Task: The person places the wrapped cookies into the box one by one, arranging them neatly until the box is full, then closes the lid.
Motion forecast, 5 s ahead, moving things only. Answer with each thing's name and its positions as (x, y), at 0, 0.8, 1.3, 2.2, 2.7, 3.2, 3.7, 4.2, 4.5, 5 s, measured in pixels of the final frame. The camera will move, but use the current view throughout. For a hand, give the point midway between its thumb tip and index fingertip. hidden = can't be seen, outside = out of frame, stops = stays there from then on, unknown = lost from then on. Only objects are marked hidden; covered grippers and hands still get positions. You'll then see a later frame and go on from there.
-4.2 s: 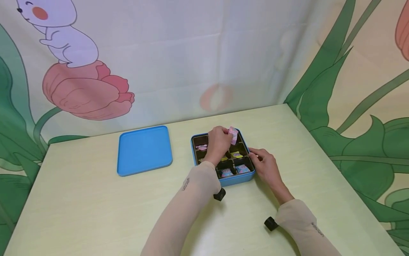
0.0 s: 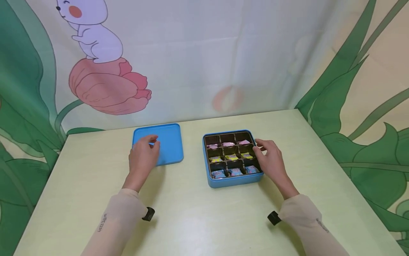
left hand: (159, 137) (132, 139) (126, 139) (131, 141) stops
right hand: (244, 142) (213, 135) (195, 131) (177, 136) (177, 139) (178, 141) (178, 140) (180, 142) (180, 141) (179, 136)

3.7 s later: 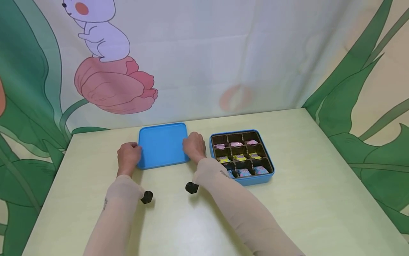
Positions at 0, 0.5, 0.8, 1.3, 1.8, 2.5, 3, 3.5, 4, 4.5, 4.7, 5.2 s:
blue square box lid: (164, 145) (163, 146) (163, 146) (162, 145) (163, 138) (171, 128) (185, 121) (198, 117) (207, 114) (216, 111) (218, 111) (222, 108)
left hand: (141, 143) (141, 145) (140, 145) (138, 143) (139, 137) (145, 127) (157, 122) (170, 119) (180, 116) (188, 115) (190, 114) (194, 112)
right hand: (184, 140) (186, 142) (186, 141) (185, 136) (187, 129) (194, 124) (206, 115) (218, 112) (226, 108) (234, 106) (236, 106) (240, 105)

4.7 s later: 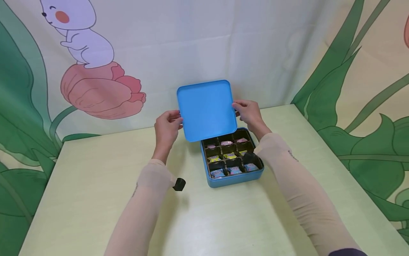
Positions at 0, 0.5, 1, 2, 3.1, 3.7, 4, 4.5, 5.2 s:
blue square box lid: (206, 111) (211, 108) (214, 107) (220, 111) (228, 119) (229, 122) (231, 123) (231, 127) (231, 135)
left hand: (179, 115) (183, 113) (186, 113) (191, 117) (195, 124) (196, 128) (197, 129) (197, 133) (198, 134)
right hand: (225, 106) (229, 104) (232, 103) (237, 108) (242, 117) (243, 122) (243, 124) (244, 127) (246, 130)

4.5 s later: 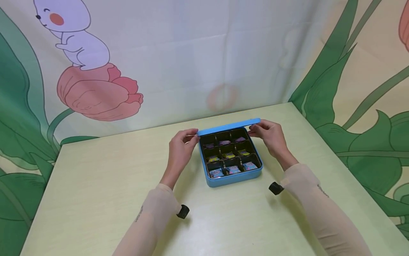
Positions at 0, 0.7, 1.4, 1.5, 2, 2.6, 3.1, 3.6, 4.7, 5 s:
blue square box lid: (229, 127) (229, 134) (228, 139) (228, 139) (230, 140) (230, 144) (229, 146) (230, 148) stops
left hand: (194, 133) (196, 134) (196, 137) (196, 137) (197, 138) (198, 142) (198, 145) (199, 146) stops
right hand: (242, 126) (244, 129) (243, 132) (242, 132) (244, 132) (244, 135) (244, 136) (244, 138) (245, 141) (245, 142)

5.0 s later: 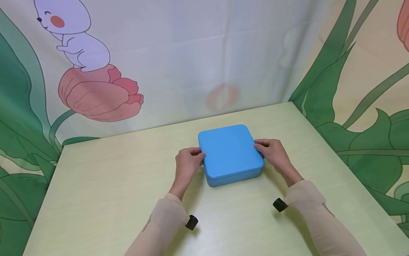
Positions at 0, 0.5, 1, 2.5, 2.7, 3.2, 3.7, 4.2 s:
right hand: (245, 141) (244, 142) (244, 142) (241, 136) (240, 133) (240, 133) (240, 135) (240, 139)

